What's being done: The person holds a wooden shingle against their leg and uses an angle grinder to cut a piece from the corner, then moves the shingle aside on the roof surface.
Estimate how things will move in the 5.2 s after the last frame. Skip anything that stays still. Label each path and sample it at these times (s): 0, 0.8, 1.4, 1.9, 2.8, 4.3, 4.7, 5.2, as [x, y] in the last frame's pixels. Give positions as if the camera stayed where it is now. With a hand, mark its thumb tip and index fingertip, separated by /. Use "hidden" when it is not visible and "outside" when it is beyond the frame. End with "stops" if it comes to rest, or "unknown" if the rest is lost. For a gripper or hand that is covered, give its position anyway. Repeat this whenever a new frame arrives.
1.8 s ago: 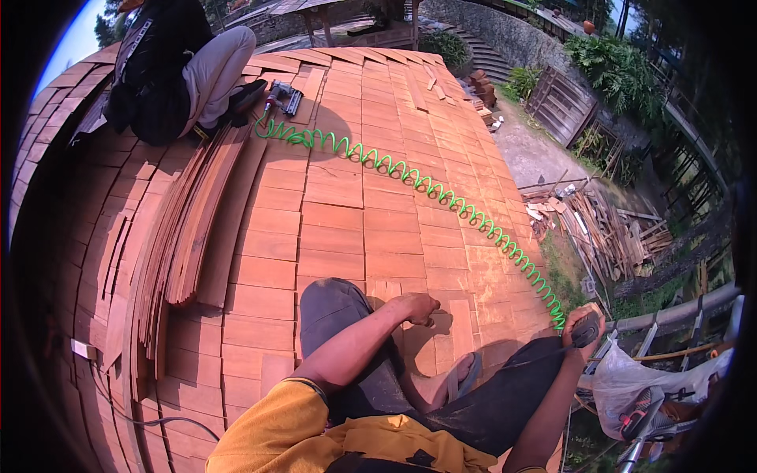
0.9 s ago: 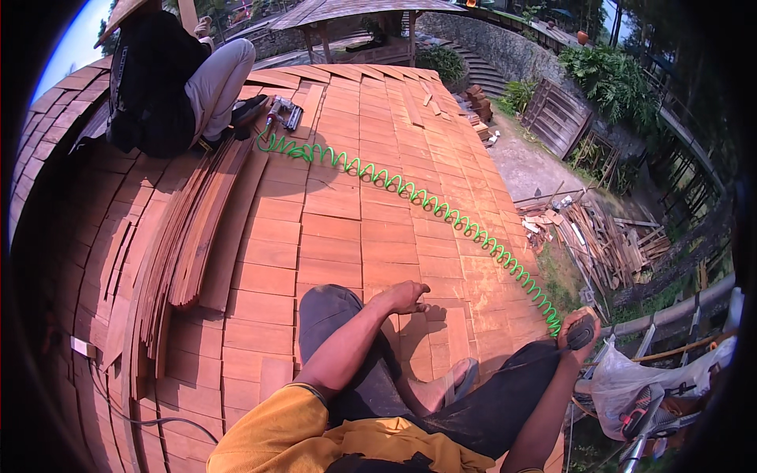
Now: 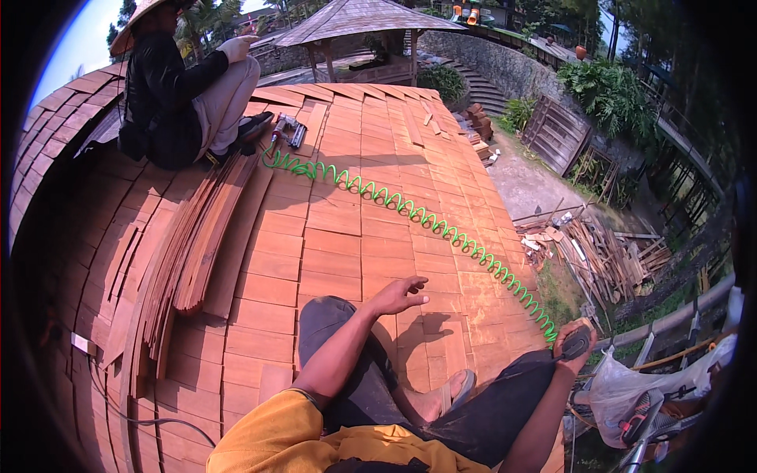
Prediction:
blue angle grinder: [575, 343] [574, 344] [575, 343] [576, 343] [575, 342] [573, 340] [575, 342] [590, 347]
wooden shingle: [225, 31] [225, 31] [225, 31] [225, 31] [225, 31] [225, 31] [225, 31] [305, 238]
left hand: [428, 302]/[425, 282] [382, 259]/[384, 265] [387, 260]/[390, 265] [386, 261]/[389, 264] [374, 256]/[377, 260] [416, 324]/[415, 303] [313, 234]/[333, 223] [347, 256]/[347, 230]

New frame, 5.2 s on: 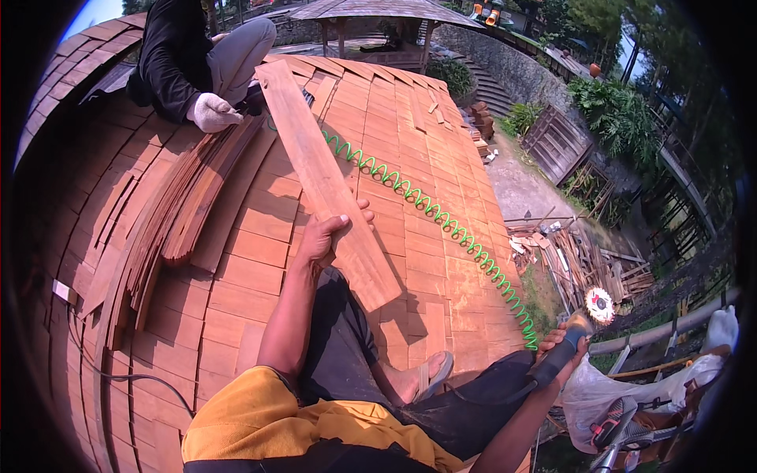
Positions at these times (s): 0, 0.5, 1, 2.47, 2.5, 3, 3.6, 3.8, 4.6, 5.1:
blue angle grinder: [570, 342] [544, 337] [494, 332] [424, 319] [424, 320] [418, 319] stops
wooden shingle: [322, 177] [354, 215] [352, 256] [359, 241] [359, 242] [357, 240] [357, 239] stops
left hand: [346, 218]/[348, 194] [326, 210]/[320, 200] [342, 236]/[340, 236] [374, 235]/[370, 234] stops
right hand: [584, 337]/[566, 322] [560, 337]/[542, 322] [506, 328]/[485, 328] [415, 325]/[421, 325] [414, 326]/[420, 326] [409, 325]/[415, 324] stops

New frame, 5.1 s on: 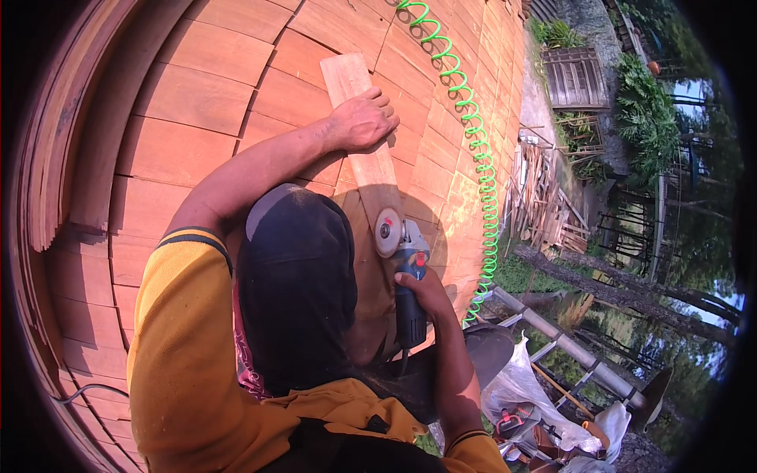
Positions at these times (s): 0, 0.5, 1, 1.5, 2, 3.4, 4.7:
blue angle grinder: [409, 267] [411, 258] [411, 254] [416, 244] [417, 238] [430, 235] [542, 382]
wooden shingle: [368, 149] [366, 146] [367, 146] [365, 146] [364, 142] [360, 137] [428, 195]
left hand: [388, 131]/[380, 124] [389, 133]/[382, 125] [391, 135]/[382, 125] [387, 134]/[381, 127] [385, 133]/[380, 124] [385, 133]/[379, 126] [440, 179]/[431, 182]
right hand: [398, 277]/[402, 271] [401, 267]/[403, 267] [401, 262]/[404, 262] [405, 251]/[407, 254] [405, 248]/[408, 246] [436, 229]/[421, 235] [552, 390]/[546, 368]

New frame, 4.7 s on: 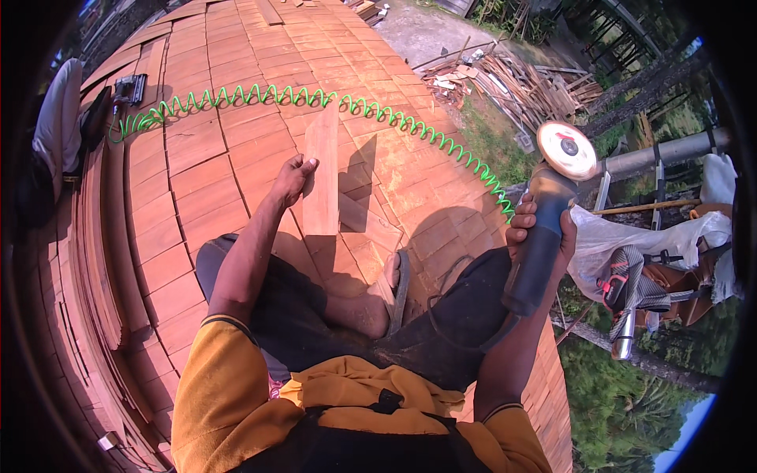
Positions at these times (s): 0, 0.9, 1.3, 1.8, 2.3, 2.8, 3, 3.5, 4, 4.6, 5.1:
blue angle grinder: [546, 215] [541, 205] [546, 220] [530, 198] [529, 199] [537, 202] [534, 202] [527, 195] [541, 221] [545, 209] [532, 201]
wooden shingle: [321, 175] [131, 157] [218, 178] [212, 171] [201, 171] [190, 168] [187, 162] [269, 152] [306, 205] [305, 167] [39, 324]
pointed wooden offcut: [368, 222] [368, 222] [368, 222] [368, 222] [368, 222] [368, 222] [368, 222] [368, 222] [349, 230] [325, 175] [75, 347]
left hand: [315, 159]/[313, 167] [112, 169]/[119, 156] [208, 186]/[206, 172] [206, 180]/[206, 166] [204, 188]/[209, 165] [200, 191]/[203, 163] [201, 185]/[196, 169] [261, 174]/[264, 163] [318, 193]/[333, 191] [281, 188]/[278, 183] unknown
right hand: [571, 213]/[532, 196] [565, 196]/[529, 169] [569, 207]/[531, 186] [550, 183]/[515, 172] [550, 185]/[517, 174] [556, 188]/[525, 174] [554, 191]/[524, 178] [550, 181]/[513, 168] [563, 211]/[527, 192] [562, 195]/[538, 184] [554, 188]/[525, 176]

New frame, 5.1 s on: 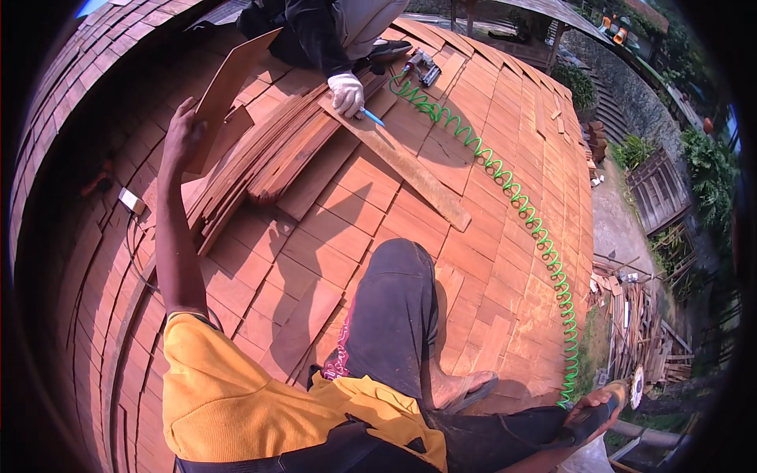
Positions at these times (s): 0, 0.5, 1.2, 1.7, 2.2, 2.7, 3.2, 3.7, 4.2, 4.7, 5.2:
blue angle grinder: [601, 408] [593, 419] [595, 414] [594, 414] [589, 389] [569, 400] [560, 398] [552, 375] [542, 378] [497, 351] [477, 334]
wooden shingle: [227, 85] [414, 71] [381, 70] [418, 34] hidden hidden hidden hidden hidden hidden hidden
long wooden shingle: [397, 161] [397, 161] [397, 161] [397, 161] [403, 167] [444, 274] [461, 281] stops
left hand: [195, 118]/[191, 107] [411, 80]/[410, 84] [378, 75]/[379, 77] [361, 54]/[371, 61] [389, 169]/[400, 144] [415, 265]/[418, 262] [387, 302]/[392, 297] [391, 295]/[400, 289] [364, 294]/[378, 286] [489, 169]/[497, 170] [465, 168]/[462, 165]
right hand: [618, 409]/[611, 390] [614, 416]/[607, 396] [614, 412]/[605, 395] [613, 412]/[604, 395] [602, 387]/[589, 372] [577, 398]/[571, 384] [577, 399]/[562, 385] [567, 373]/[550, 363] [564, 377]/[542, 367] [527, 346]/[499, 341] [471, 326]/[468, 336]

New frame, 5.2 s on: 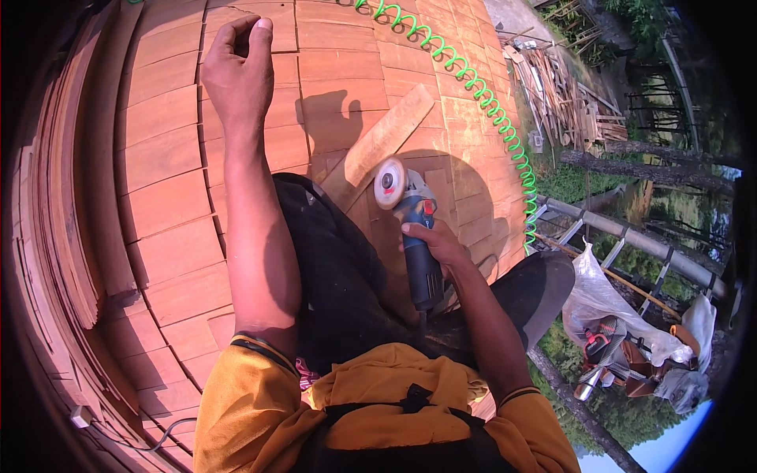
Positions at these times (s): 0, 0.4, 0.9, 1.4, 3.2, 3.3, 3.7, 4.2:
blue angle grinder: [416, 227] [413, 222] [412, 223] [411, 222] [407, 212] [407, 213] [408, 214] [410, 203]
left hand: [264, 23]/[258, 20] [238, 71]/[197, 72] [237, 70]/[210, 74] [240, 68]/[211, 73] [246, 70]/[214, 77] stops
right hand: [406, 225]/[406, 231] [403, 225]/[403, 229] [400, 227]/[401, 231] [399, 226]/[399, 230] [396, 215]/[396, 218] [397, 216]/[396, 218] [397, 218]/[396, 220] [397, 206]/[396, 209]

